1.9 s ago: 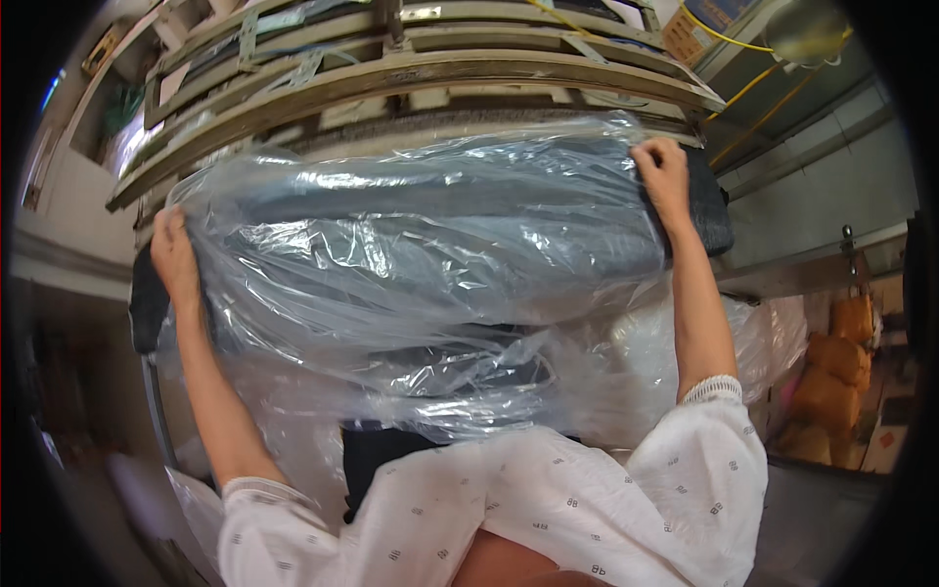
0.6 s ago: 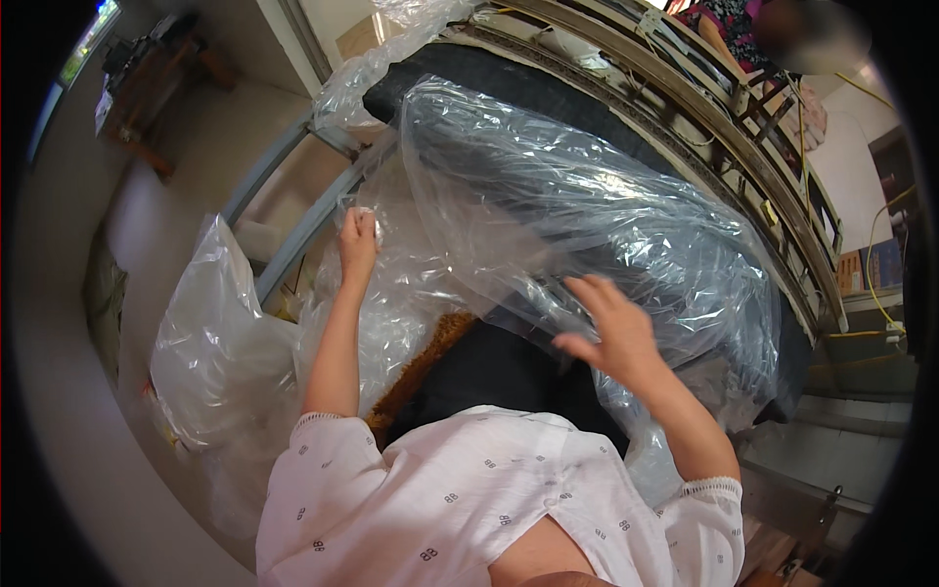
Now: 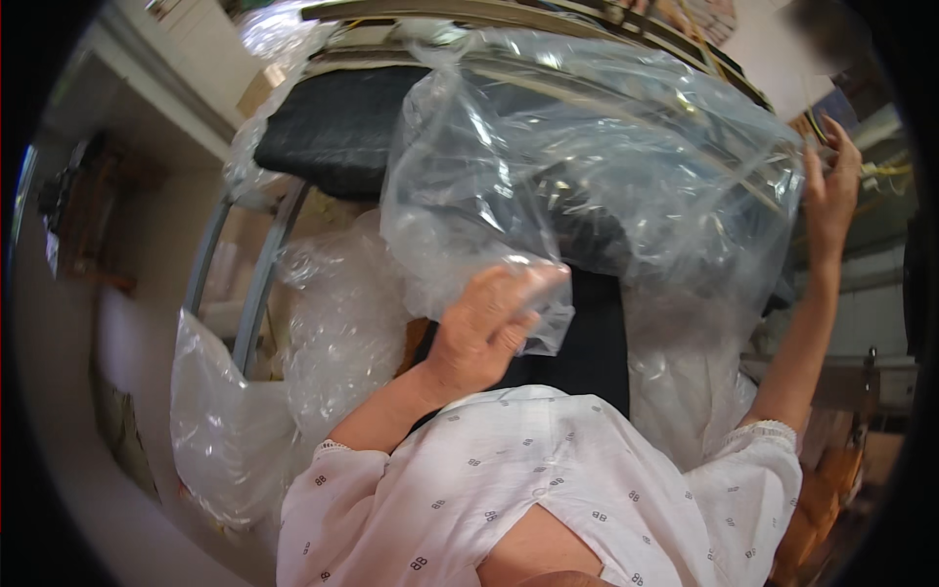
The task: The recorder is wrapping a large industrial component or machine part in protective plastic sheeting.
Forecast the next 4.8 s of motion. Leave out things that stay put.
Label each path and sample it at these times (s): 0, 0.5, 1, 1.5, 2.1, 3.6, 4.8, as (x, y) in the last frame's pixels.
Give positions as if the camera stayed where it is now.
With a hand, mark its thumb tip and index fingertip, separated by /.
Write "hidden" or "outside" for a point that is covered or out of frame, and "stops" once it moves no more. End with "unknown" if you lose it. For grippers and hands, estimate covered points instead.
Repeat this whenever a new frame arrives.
large clear plastic sheet: (587, 198) (648, 211) (673, 224) (670, 220) (655, 230) (718, 280) (523, 224)
left hand: (534, 319)/(546, 270) (610, 366)/(616, 326) (621, 213)/(613, 151) (611, 245)/(614, 220) (589, 235)/(601, 215) (254, 107)/(246, 111) (273, 88)/(277, 89)
right hand: (821, 140)/(829, 122) (601, 224)/(580, 216) (616, 259)/(597, 245) (627, 249)/(609, 253) (657, 260)/(670, 226) (902, 315)/(904, 309) (540, 236)/(524, 205)

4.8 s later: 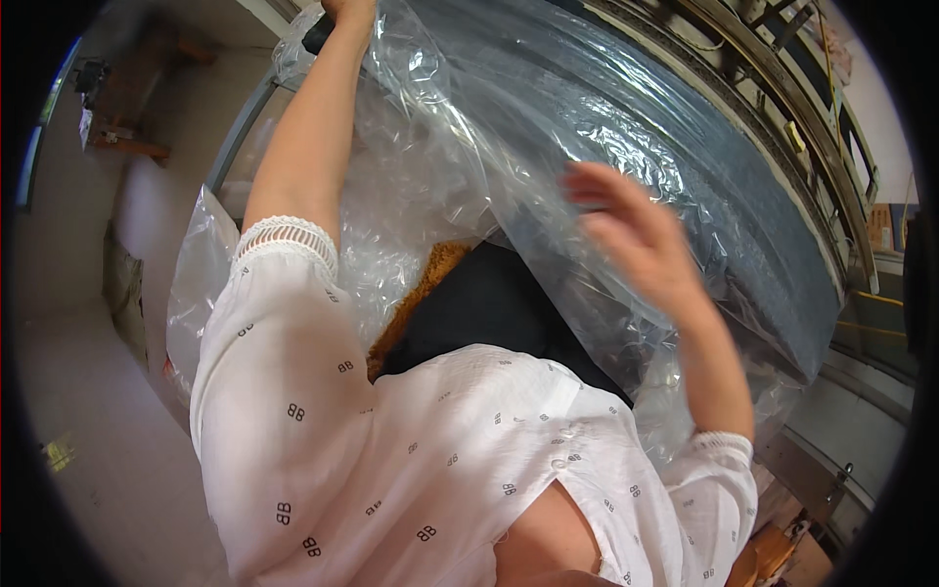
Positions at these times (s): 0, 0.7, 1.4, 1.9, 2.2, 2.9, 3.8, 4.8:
large clear plastic sheet: (587, 183) (608, 238) (730, 356) (677, 277) (678, 268) (668, 275) (625, 171) (624, 158)
left hand: outside outside outside outside outside (227, 60)/(235, 53) outside outside
right hand: (610, 215)/(603, 172) (756, 352)/(745, 342) unknown

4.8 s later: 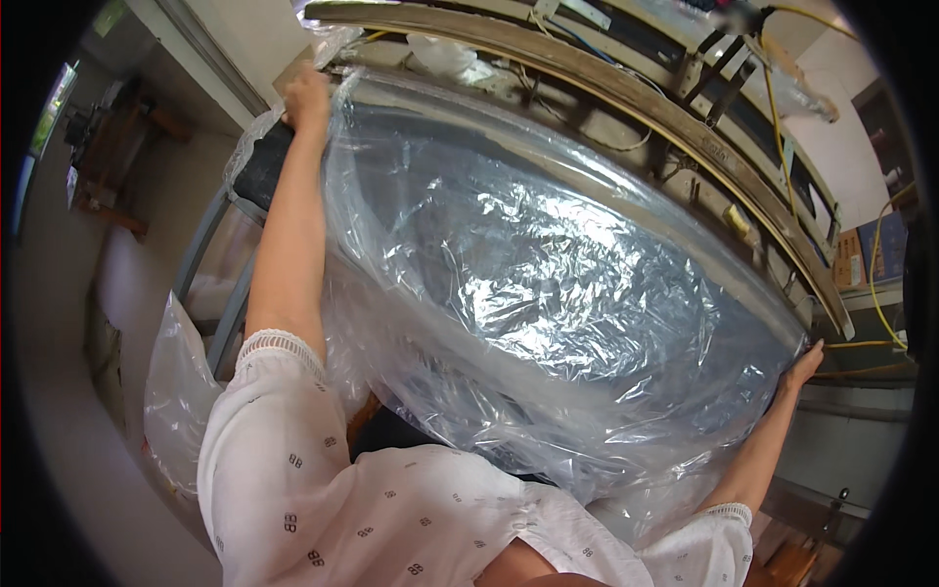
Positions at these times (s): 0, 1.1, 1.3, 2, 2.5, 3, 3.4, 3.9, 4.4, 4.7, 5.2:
large clear plastic sheet: (543, 286) (474, 300) (472, 304) (414, 453) (399, 481) (404, 403) (403, 406) (423, 410) (418, 450) (395, 455) (381, 454)
left hand: (316, 69)/(317, 82) (258, 180)/(262, 174) (256, 179)/(260, 174) (276, 366)/(240, 285) (300, 383)/(247, 386) (282, 354)/(265, 306) (239, 278)/(253, 279) (250, 315)/(249, 273) (305, 371)/(264, 290) (291, 365)/(263, 358) (285, 377)/(271, 410)
right hand: (820, 339)/(810, 343) (792, 395)/(790, 405) (798, 394)/(794, 406) (595, 331)/(584, 308) (307, 387)/(321, 369) (442, 321)/(456, 313) (509, 331)/(524, 348) (533, 320)/(546, 348) (362, 365)/(360, 335) (312, 368)/(320, 369) (305, 376)/(315, 387)

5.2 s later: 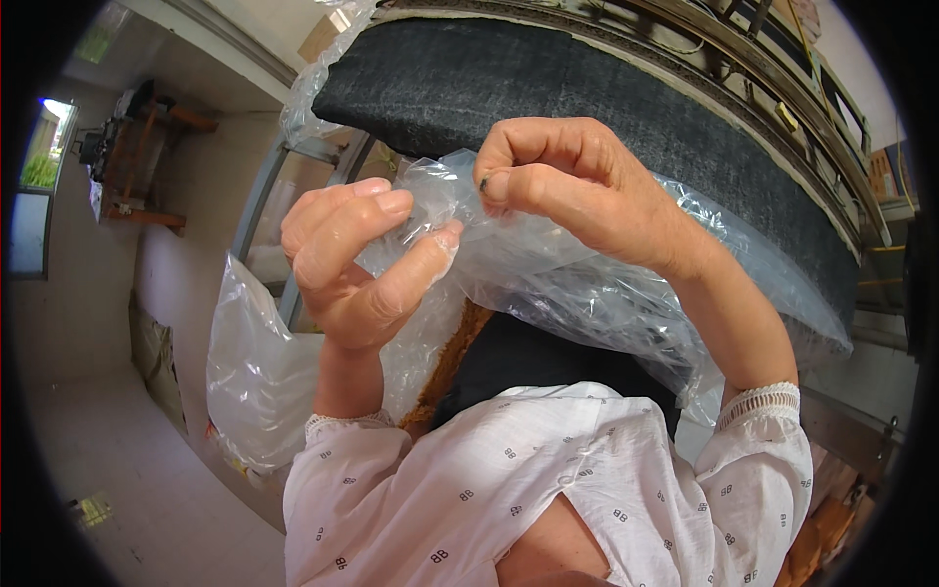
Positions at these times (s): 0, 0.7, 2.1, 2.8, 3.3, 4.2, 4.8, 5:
large clear plastic sheet: (594, 271) (610, 228) (670, 191) (666, 185) (643, 184) (646, 234) (753, 328) (743, 330)
left hand: (446, 230)/(451, 248) (372, 94)/(376, 88) (537, 11)/(531, 16) (582, 15)/(574, 29) (484, 58)/(480, 80) (257, 0)/(243, 13) (813, 334)/(820, 319) (811, 297)/(810, 289)
right hand: (504, 190)/(503, 215) (671, 200)/(669, 197) (793, 149)/(804, 166) (797, 145)/(798, 158) (778, 204)/(785, 194) (792, 279)/(795, 278) (807, 344)/(804, 343) (788, 388)/(787, 391)

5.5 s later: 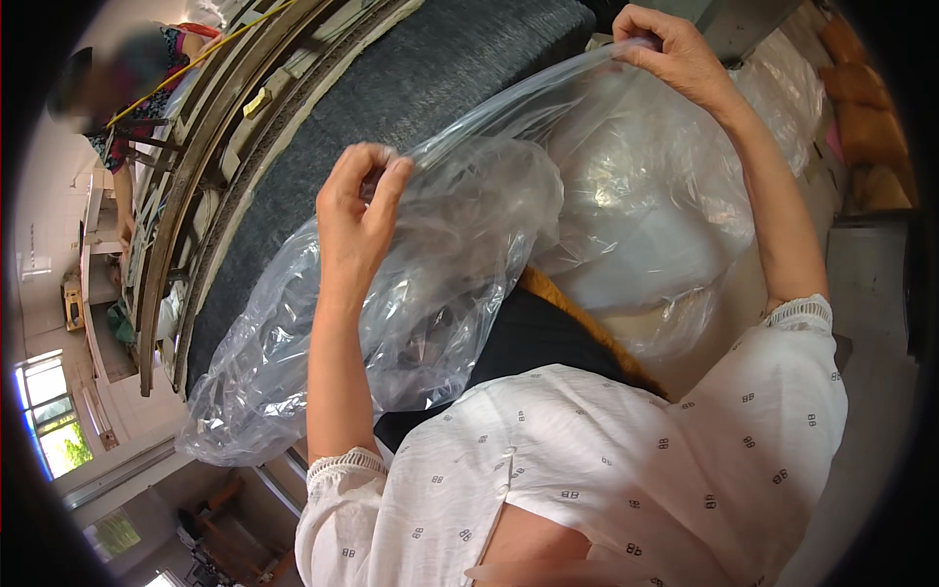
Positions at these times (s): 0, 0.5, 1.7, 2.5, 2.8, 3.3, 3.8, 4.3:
large clear plastic sheet: (425, 271) (374, 357) (361, 302) (311, 364) (326, 377) (334, 381) (360, 314) (377, 290)
left hand: (408, 169)/(397, 174) (202, 528)/(201, 525) (202, 402)/(203, 406) (192, 396)/(195, 397) (187, 391)/(187, 392) (189, 397)/(191, 398) (193, 389)/(194, 389) (204, 413)/(203, 417)
right hand: (620, 56)/(626, 56) (627, 206)/(627, 184) outside (377, 393)/(381, 388) (500, 221)/(498, 226) (699, 82)/(689, 61) unknown

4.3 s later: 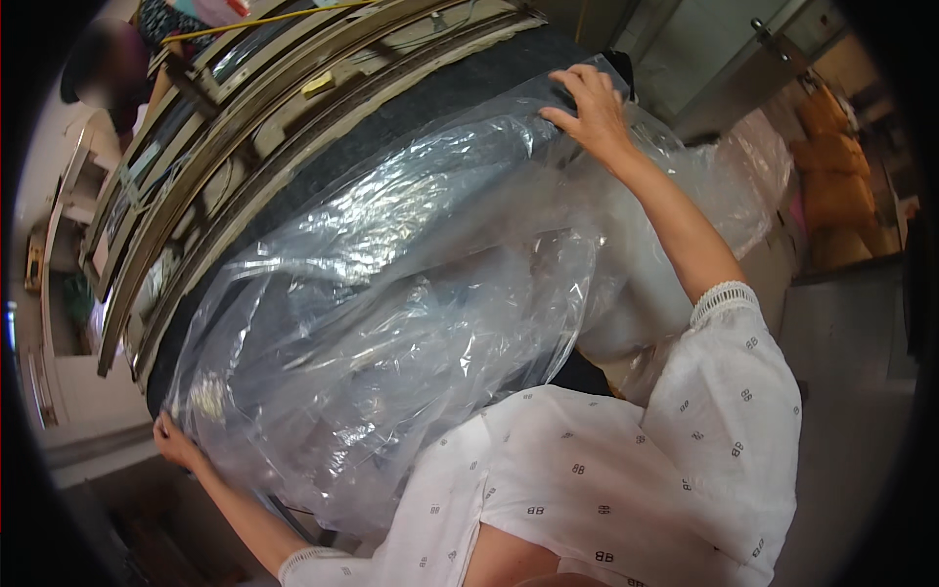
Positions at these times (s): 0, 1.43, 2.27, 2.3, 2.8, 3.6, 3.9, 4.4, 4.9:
large clear plastic sheet: (403, 301) (412, 322) (367, 272) (368, 272) (361, 264) (390, 310) (443, 319) (486, 307) (458, 350)
left hand: (161, 414)/(159, 418) (186, 511)/(181, 503) (140, 358)/(141, 358) (139, 357)/(140, 357) (132, 378)/(139, 376) (158, 326)/(154, 318) (422, 198)/(416, 198) (173, 411)/(175, 414) (176, 444)/(180, 447)
right hand: (556, 108)/(562, 83) (508, 80)/(508, 74) (484, 25)/(489, 26) (483, 26)/(489, 28) (501, 10)/(515, 15) (450, 130)/(477, 136) (548, 190)/(571, 177) (723, 102)/(723, 103) (643, 328)/(620, 312)

